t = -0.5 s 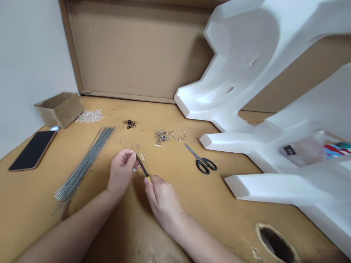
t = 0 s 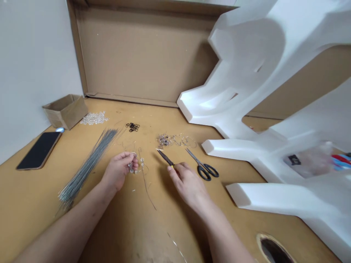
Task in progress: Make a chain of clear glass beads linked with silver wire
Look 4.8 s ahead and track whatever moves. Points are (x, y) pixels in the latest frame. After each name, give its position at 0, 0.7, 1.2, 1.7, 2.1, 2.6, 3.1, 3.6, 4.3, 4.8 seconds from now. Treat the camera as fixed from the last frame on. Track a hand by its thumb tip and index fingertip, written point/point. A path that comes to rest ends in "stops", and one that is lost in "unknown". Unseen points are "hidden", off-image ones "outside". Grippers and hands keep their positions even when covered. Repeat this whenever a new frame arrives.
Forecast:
clear glass bead and silver wire chain: (135, 165) (146, 176) (151, 184) (153, 185) (153, 182) (150, 186) (144, 179) (146, 178) (146, 179) (145, 188)
left hand: (136, 154)/(135, 157) (149, 165)/(147, 168) (153, 173)/(151, 175) (153, 179)/(152, 179) (152, 179)/(151, 177) (155, 179)/(153, 181) (149, 168)/(145, 171) (147, 165)/(143, 169) (148, 166)/(143, 170) (150, 176)/(147, 175)
right hand: (169, 165)/(173, 178) (153, 176)/(156, 174) (156, 171)/(158, 179) (157, 169)/(158, 177) (157, 169)/(159, 177) (153, 173)/(156, 178) (151, 178)/(152, 174) (152, 181)/(151, 174) (155, 175)/(151, 173) (150, 174)/(149, 184)

